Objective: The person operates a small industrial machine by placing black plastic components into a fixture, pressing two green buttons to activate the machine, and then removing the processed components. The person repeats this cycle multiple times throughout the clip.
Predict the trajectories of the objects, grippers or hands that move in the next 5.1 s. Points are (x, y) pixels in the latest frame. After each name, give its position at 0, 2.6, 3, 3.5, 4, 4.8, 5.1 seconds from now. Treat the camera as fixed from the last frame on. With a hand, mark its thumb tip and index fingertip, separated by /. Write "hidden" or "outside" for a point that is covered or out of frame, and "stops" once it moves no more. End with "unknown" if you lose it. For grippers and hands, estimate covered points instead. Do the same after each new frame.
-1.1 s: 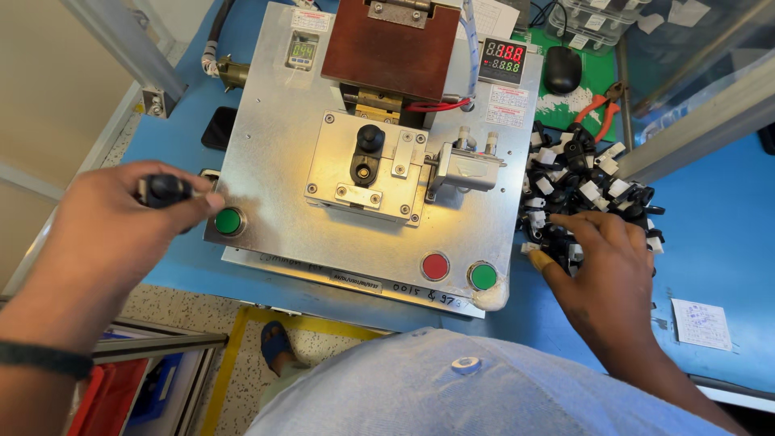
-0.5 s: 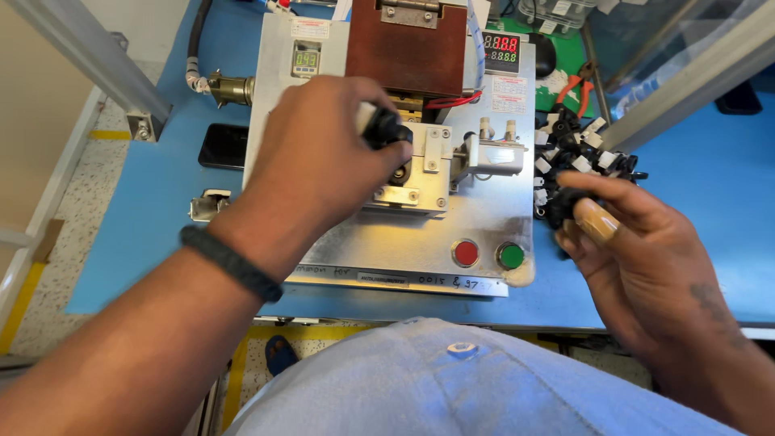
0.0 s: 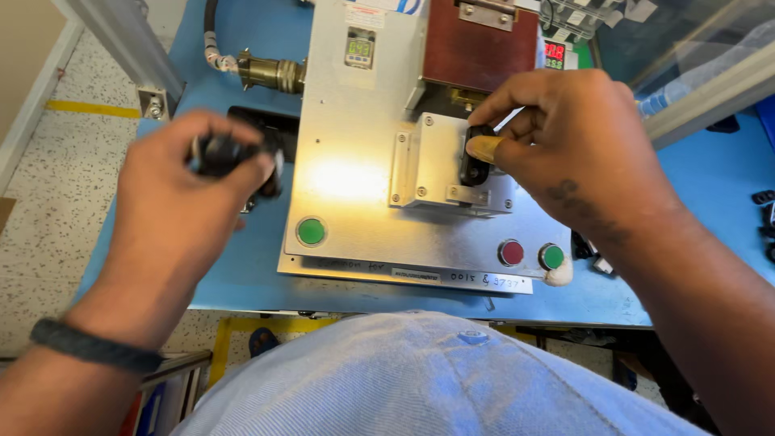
black plastic component: hidden hidden hidden hidden hidden (581, 210) (610, 171)
left hand: (276, 159)/(264, 147) (6, 250)/outside (318, 232)/(314, 223) (321, 224)/(316, 220) (314, 222)/(300, 216) (416, 164)/(407, 130) (495, 161)/(483, 132)
right hand: (485, 153)/(490, 128) (486, 150)/(476, 152) (568, 216)/(594, 204) (551, 259)/(547, 253) (567, 224)/(556, 223) (565, 215)/(573, 198) (627, 175)/(622, 163)

